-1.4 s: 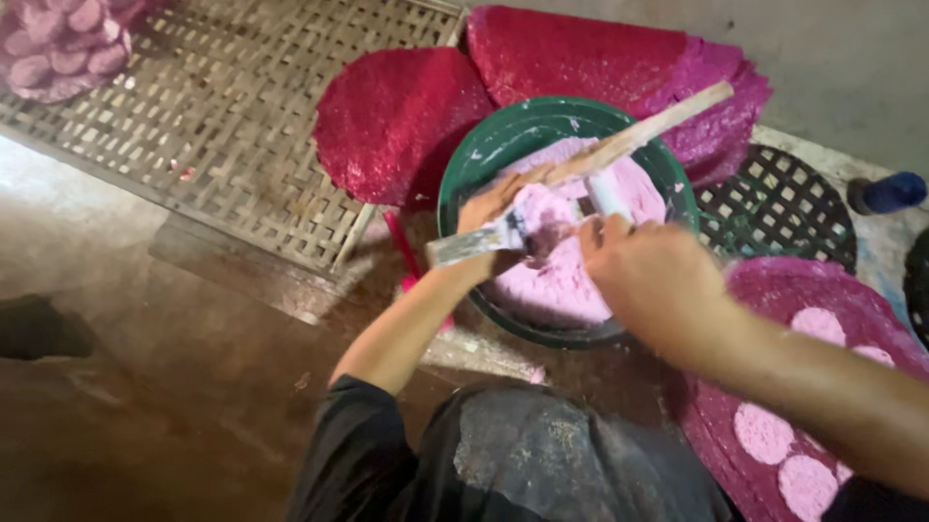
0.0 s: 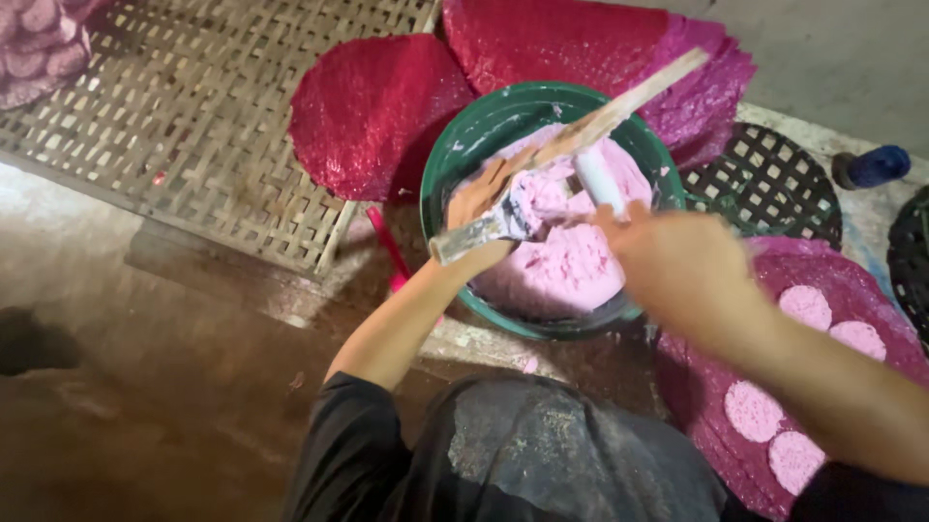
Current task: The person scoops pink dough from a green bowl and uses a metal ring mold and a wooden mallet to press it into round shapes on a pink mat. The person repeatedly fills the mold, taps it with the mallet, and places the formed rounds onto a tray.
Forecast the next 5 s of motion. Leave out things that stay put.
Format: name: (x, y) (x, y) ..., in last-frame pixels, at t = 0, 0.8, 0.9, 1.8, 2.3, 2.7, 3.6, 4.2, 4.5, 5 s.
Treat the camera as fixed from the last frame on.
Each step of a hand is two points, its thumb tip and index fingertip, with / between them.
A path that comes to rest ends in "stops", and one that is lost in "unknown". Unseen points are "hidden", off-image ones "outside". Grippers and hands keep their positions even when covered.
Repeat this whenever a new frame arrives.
two-handled dough press with brass nozzle: (523, 191) (489, 154) (507, 154) (479, 143) (656, 357) (729, 436) outside (928, 468) (910, 436) (824, 393)
long dough knife: (578, 220) (570, 210) (574, 203) (572, 230) (571, 244) stops
round tray with pink mat and dough rounds: (791, 370) (791, 370) (791, 370) (791, 370) (791, 370) (791, 370) (759, 368) (793, 389) stops
left hand: (536, 220)/(529, 157) (498, 184)/(490, 119) (520, 186)/(514, 122) (485, 203)/(490, 202) (605, 381)/(615, 340) (716, 448)/(726, 414) (627, 333)/(637, 295) (841, 364)/(907, 324) (813, 346)/(837, 322) (722, 281)/(748, 288)
right hand: (631, 238)/(607, 214) (587, 246)/(581, 213) (587, 230)/(582, 199) (607, 226)/(613, 186) (755, 409)/(820, 329) outside/(878, 438) outside outside/(874, 509) outside/(892, 497) (889, 444)/(847, 479)

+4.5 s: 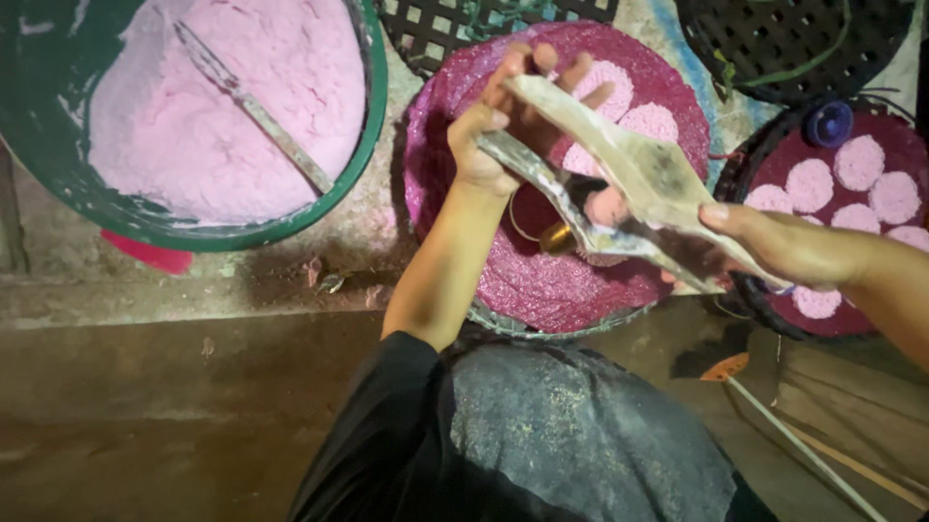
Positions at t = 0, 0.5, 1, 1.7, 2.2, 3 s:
two-handled dough press with brass nozzle: (624, 188) (558, 175) (580, 156) (583, 154) (561, 157) (773, 201)
metal ring mold: (537, 213) (537, 213) (537, 213) (537, 213) (537, 213) (475, 209)
left hand: (502, 131)/(513, 92) (417, 88)/(445, 85) (459, 57)/(488, 64) (473, 52)/(491, 64) (459, 41)/(518, 54) (483, 249)/(454, 149)
right hand: (698, 212)/(650, 249) (622, 203)/(619, 247) (645, 192)/(643, 220) (644, 184)/(638, 228) (622, 216)/(582, 184) (772, 277)/(721, 222)

